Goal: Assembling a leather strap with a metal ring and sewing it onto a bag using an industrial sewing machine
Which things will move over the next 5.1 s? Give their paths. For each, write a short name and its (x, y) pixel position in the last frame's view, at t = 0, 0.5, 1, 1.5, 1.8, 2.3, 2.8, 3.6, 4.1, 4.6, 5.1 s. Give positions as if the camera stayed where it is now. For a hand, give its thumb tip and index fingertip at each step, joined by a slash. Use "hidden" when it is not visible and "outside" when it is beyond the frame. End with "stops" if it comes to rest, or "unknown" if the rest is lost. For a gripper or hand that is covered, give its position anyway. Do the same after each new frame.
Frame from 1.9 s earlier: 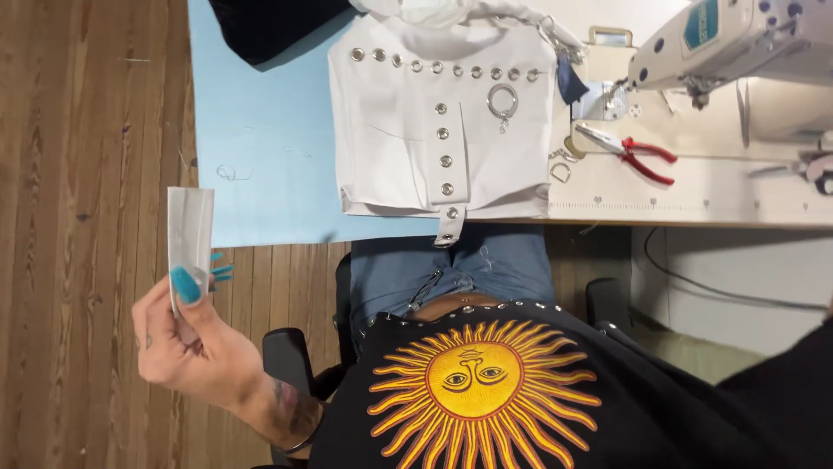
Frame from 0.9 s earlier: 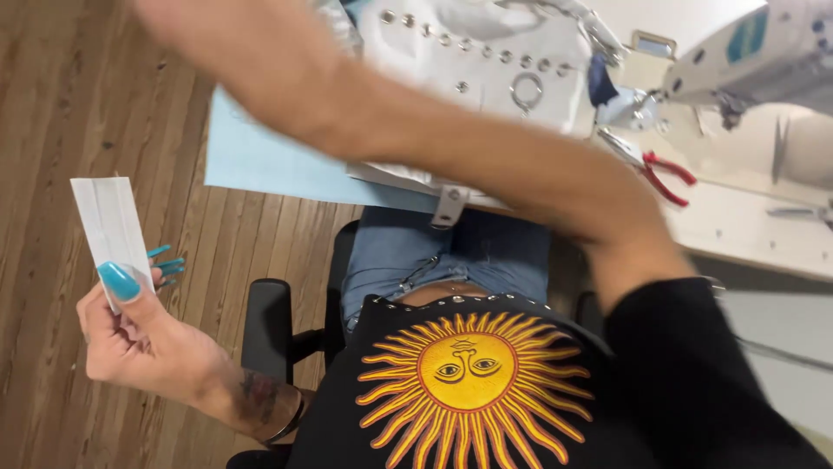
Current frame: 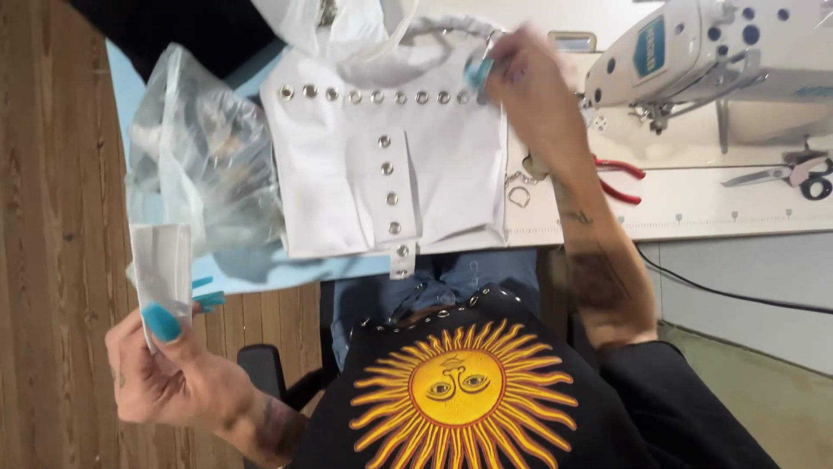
plain white leather strip: (163, 276) (159, 275) (319, 210) (359, 282) (550, 281) (622, 326) (624, 294) (618, 220) (518, 271) (536, 267) (575, 266)
white strap with eyelets: (391, 185) (391, 185) (386, 184) (495, 260) (597, 305) (642, 340) (651, 346) (618, 300) (530, 321) (541, 331) (560, 328)
metal D-ring: (518, 197) (518, 197) (518, 197) (518, 197) (518, 197) (518, 197) (518, 197) (518, 197) (518, 197) (530, 238) (559, 223)
left hand: (155, 318)/(179, 306) (158, 313)/(174, 304) (291, 256)/(309, 262) (373, 273)/(378, 289) (522, 282)/(522, 285) (614, 298)/(573, 290) (625, 265)/(578, 269) (612, 282)/(617, 255) (510, 314)/(521, 303) (531, 309)/(539, 299) (557, 308)/(564, 306)

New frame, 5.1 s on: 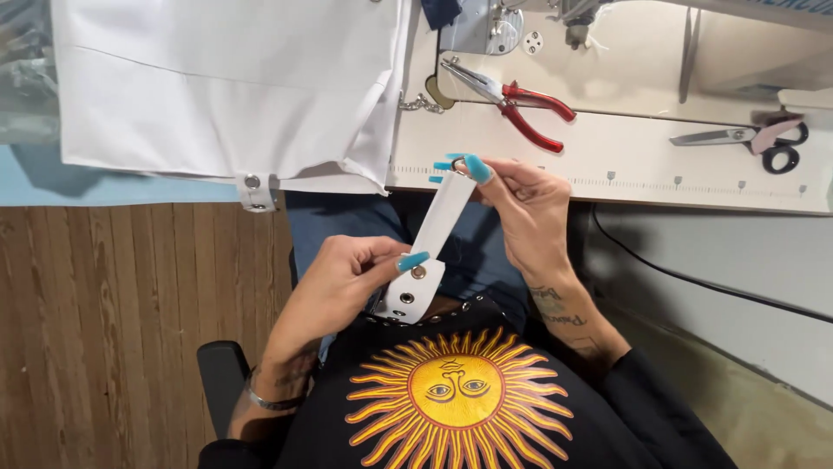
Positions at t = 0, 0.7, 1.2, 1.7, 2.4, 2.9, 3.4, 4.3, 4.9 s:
plain white leather strip: (442, 215) (451, 210) (453, 223) (456, 237) (468, 196) (494, 145) (594, 131) (454, 261) (427, 291)
white strap with eyelets: (411, 288) (413, 286) (414, 286) (418, 292) (443, 270) (458, 228) (456, 188) (404, 247) (388, 247)
left hand: (409, 264)/(424, 262) (417, 258)/(428, 259) (421, 265)/(434, 263) (424, 270)/(436, 268) (440, 237)/(457, 233) (455, 192)/(468, 187) (440, 131)/(476, 72) (404, 292)/(405, 233) (424, 252)/(454, 267)
right hand: (480, 164)/(478, 151) (490, 178)/(483, 174) (492, 198)/(483, 188) (485, 215)/(484, 207) (498, 159)/(497, 149) (538, 105)/(541, 103) (672, 110)/(653, 120) (501, 220)/(496, 221) (442, 265)/(443, 262)

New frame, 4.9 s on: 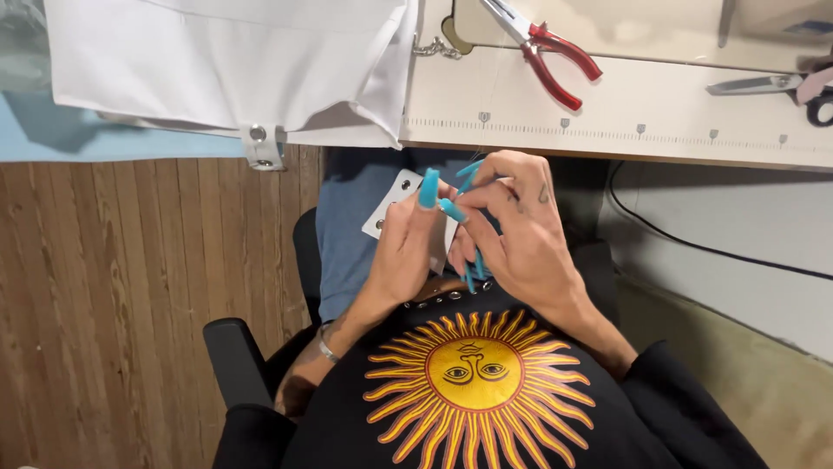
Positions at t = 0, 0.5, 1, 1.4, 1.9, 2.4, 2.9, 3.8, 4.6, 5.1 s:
plain white leather strip: (442, 234) (449, 219) (453, 224) (455, 225) (607, 163) (554, 176) (480, 174) (463, 186) stops
left hand: (440, 189)/(472, 210) (443, 200)/(455, 233) (458, 198)/(455, 204) (446, 204)/(464, 235) (435, 185)/(442, 176) outside (450, 163)/(451, 127) (457, 154)/(481, 146) (459, 151)/(462, 149) (445, 158)/(457, 166)
right hand: (459, 205)/(460, 202) (473, 187)/(481, 194) (476, 185)/(485, 192) (473, 198)/(476, 205) (697, 139)/(667, 151) (632, 142)/(612, 148) (533, 134)/(526, 132) (479, 169)/(476, 149) (471, 166)/(467, 143) (470, 168)/(475, 142)

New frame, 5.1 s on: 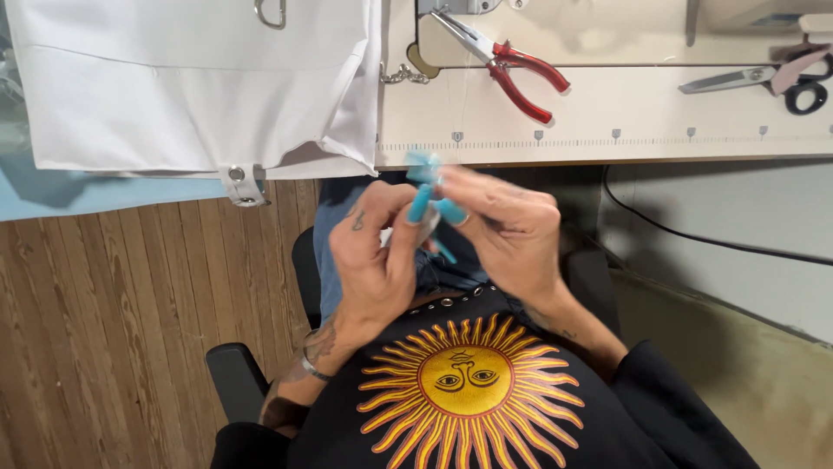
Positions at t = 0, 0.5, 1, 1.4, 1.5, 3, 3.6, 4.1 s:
plain white leather strip: (427, 224) (476, 170) hidden hidden hidden (479, 41) (434, 34) (441, 56)
red-handled pliers: (497, 59) (585, 65) (644, 57) stops
left hand: (408, 204)/(422, 208) (482, 160)/(477, 137) (405, 136)/(391, 125) (389, 133)/(413, 72) (409, 111)/(432, 48) (439, 48)/outside (436, 100)/(454, 53) (464, 95)/(474, 56)
right hand: (439, 206)/(441, 180) (604, 107)/(593, 75) (414, 105)/(415, 45) (369, 94)/(364, 4) (346, 47)/outside (511, 87)/(500, 65) (517, 68)/(491, 40) (522, 89)/(492, 41)

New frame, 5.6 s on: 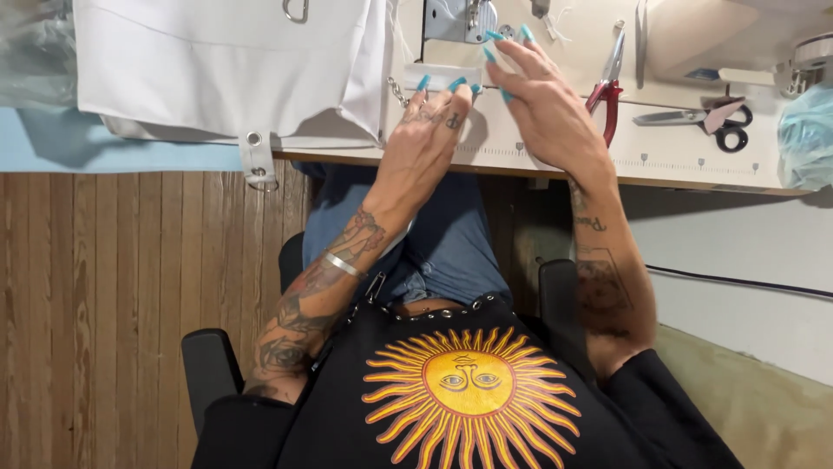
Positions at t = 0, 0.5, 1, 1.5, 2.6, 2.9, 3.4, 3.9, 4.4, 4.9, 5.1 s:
plain white leather strip: (436, 78) (435, 56) (440, 26) (444, 12) (439, 1) (443, 5) (444, 3) (449, 2) outside (429, 22) (425, 22)
left hand: (452, 119)/(465, 90) (436, 112)/(452, 62) (444, 87)/(461, 35) (446, 55)/(465, 24) (444, 53)/(465, 15) (439, 56)/(465, 15) (438, 51)/(464, 13) (447, 48)/(470, 8) (447, 63)/(465, 16) (431, 76)/(484, 32) (424, 77)/(473, 36)
right hand: (513, 95)/(483, 66) (502, 88)/(478, 75) (513, 64)/(485, 42) (499, 52)/(483, 34) (495, 40)/(485, 25) (497, 49)/(485, 26) (500, 55)/(487, 26) (499, 59)/(487, 31) (570, 78)/(578, 60) (726, 97)/(738, 72) (728, 95)/(743, 76)

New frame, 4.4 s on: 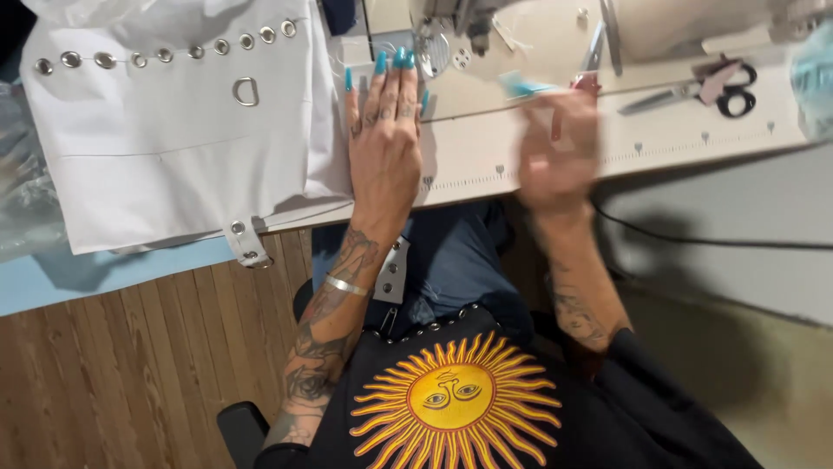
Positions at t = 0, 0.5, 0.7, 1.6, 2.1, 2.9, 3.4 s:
plain white leather strip: (372, 53) (375, 89) (372, 89) (375, 80) (373, 66) (403, 56) (424, 84)
left hand: (405, 119)/(411, 71) (392, 137)/(433, 85) (384, 139)/(423, 89) (384, 135)/(417, 85) (374, 127)/(408, 75) (375, 111)/(378, 40) (394, 41)/(398, 23)
right hand: (529, 116)/(531, 102) (702, 108)/(709, 82) (704, 105)/(716, 84) (680, 95)/(709, 63) (679, 96)/(709, 64) (666, 93)/(703, 57) (667, 93)/(692, 66)

